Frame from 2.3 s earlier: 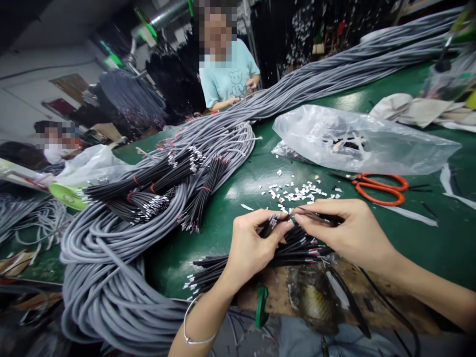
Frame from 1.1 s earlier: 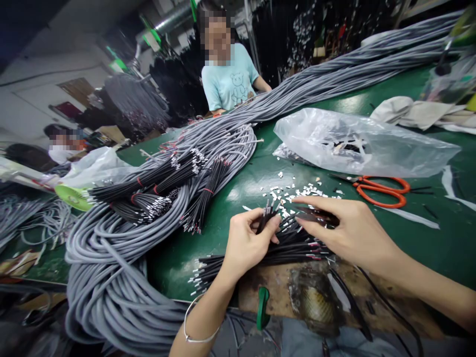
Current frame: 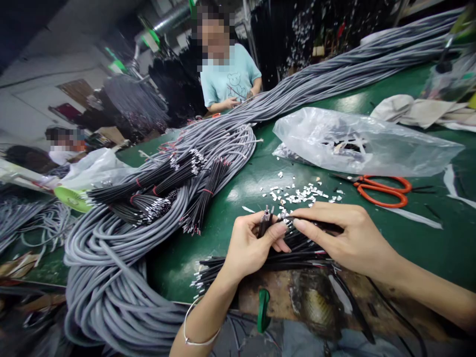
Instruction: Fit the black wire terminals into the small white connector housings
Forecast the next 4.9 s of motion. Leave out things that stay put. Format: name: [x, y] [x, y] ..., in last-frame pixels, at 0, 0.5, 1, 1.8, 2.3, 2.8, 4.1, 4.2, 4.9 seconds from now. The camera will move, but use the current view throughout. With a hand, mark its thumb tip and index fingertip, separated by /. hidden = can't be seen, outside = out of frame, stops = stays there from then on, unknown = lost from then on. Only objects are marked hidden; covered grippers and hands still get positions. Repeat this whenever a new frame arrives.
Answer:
small bunch of short black wires: [265, 223] [271, 232] [268, 229] [267, 228] [267, 226] [266, 228] [265, 222] [262, 222] [265, 229]
left hand: [290, 221]/[283, 234] [298, 231]/[288, 240] [290, 228]/[292, 238] [286, 222]/[274, 238] [290, 225]/[281, 230] [287, 224]/[269, 238] [282, 221]/[286, 219] [281, 219]/[283, 223] [289, 226]/[273, 240]
right hand: [298, 222]/[289, 218] [302, 226]/[292, 223] [310, 216]/[298, 214] [299, 220]/[288, 211] [300, 218]/[291, 215] [297, 222]/[289, 218] [309, 222]/[293, 210] [299, 224]/[289, 205] [296, 223]/[286, 218]

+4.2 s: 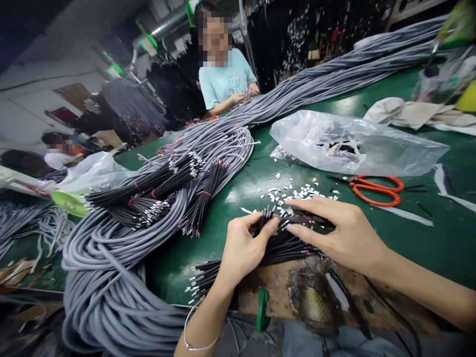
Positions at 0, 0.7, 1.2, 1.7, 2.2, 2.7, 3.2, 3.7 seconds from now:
small dark thread snips: [315, 223] [316, 227] [321, 225] [316, 227] [317, 225] [303, 233] [313, 225] [313, 228]
small bunch of short black wires: [261, 222] [264, 229] [261, 227] [268, 232] [271, 234] [259, 219] [267, 229] [265, 231]
left hand: [279, 219]/[281, 223] [287, 226]/[271, 239] [287, 224]/[286, 236] [297, 233]/[289, 232] [300, 235]/[291, 241] [272, 221]/[274, 220] [282, 224]/[276, 235] [283, 225]/[267, 239]
right hand: [297, 224]/[287, 206] [294, 223]/[284, 218] [296, 221]/[287, 220] [301, 229]/[290, 228] [301, 228]/[294, 231] [308, 231]/[293, 228] [294, 222]/[285, 216] [293, 223]/[285, 226]

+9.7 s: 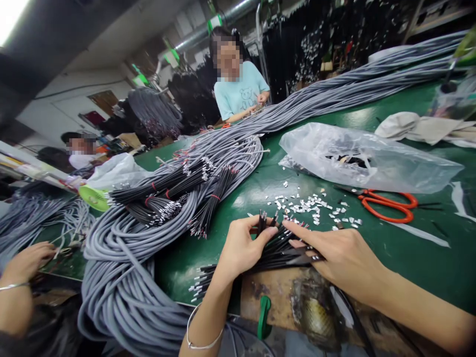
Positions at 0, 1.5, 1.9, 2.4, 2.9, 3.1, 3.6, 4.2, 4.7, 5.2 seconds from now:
small dark thread snips: [309, 255] [314, 243] [314, 244] [316, 242] [311, 242] [325, 219] [313, 236] [313, 240] [313, 241] [311, 245]
small bunch of short black wires: [265, 225] [274, 240] [274, 239] [273, 240] [274, 239] [277, 245] [264, 229] [268, 237] [271, 239] [273, 238]
left hand: [276, 229]/[278, 226] [297, 245]/[283, 252] [298, 244]/[285, 250] [295, 243]/[291, 250] [298, 242]/[291, 261] [301, 245]/[299, 265] [281, 230]/[277, 237] [287, 234]/[274, 246] [296, 244]/[284, 251] [296, 243]/[275, 250]
right hand: [308, 245]/[284, 228] [296, 239]/[288, 233] [301, 241]/[287, 234] [300, 240]/[289, 236] [302, 239]/[292, 237] [313, 222]/[302, 217] [295, 234]/[286, 219] [294, 237]/[284, 230] [294, 238]/[287, 230] [298, 241]/[285, 238]

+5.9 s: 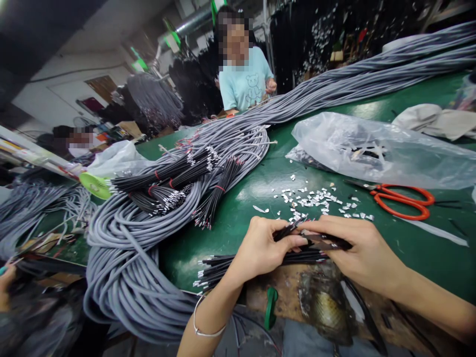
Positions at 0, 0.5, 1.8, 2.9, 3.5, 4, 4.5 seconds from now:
small dark thread snips: [326, 241] [338, 229] [332, 233] [332, 226] [326, 231] [326, 233] [326, 235]
small bunch of short black wires: [283, 233] [282, 235] [278, 229] [286, 240] [270, 218] [271, 225] [276, 229]
left hand: [305, 239]/[300, 249] [305, 237]/[299, 247] [300, 228]/[294, 238] [312, 239]/[308, 253] [286, 216]/[287, 215] [290, 222]/[290, 223] [294, 225]/[291, 228]
right hand: [314, 235]/[297, 232] [312, 226]/[304, 225] [310, 226]/[299, 213] [318, 223]/[305, 220] [305, 227]/[293, 214] [306, 227]/[293, 217] [306, 228]/[293, 220]

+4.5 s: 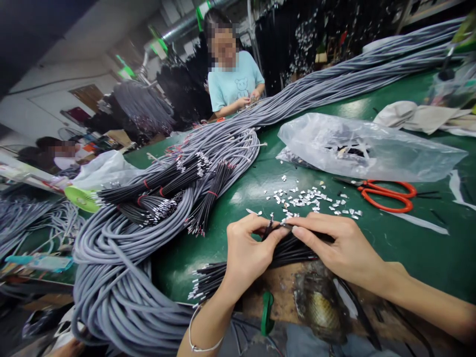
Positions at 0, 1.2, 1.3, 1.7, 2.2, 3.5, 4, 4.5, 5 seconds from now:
small dark thread snips: [315, 235] [333, 223] [324, 231] [314, 236] [316, 239] hidden hidden [320, 235] [315, 237]
small bunch of short black wires: [267, 232] [266, 223] [264, 222] [270, 232] [267, 232] hidden hidden [277, 234] [274, 235]
left hand: [284, 227]/[282, 230] [280, 228]/[284, 228] [276, 227]/[281, 227] [284, 231]/[271, 246] [286, 236]/[284, 249] unknown
right hand: [296, 229]/[283, 222] [306, 215]/[302, 214] [303, 225]/[295, 218] [294, 231]/[282, 221] [296, 232]/[283, 232] unknown

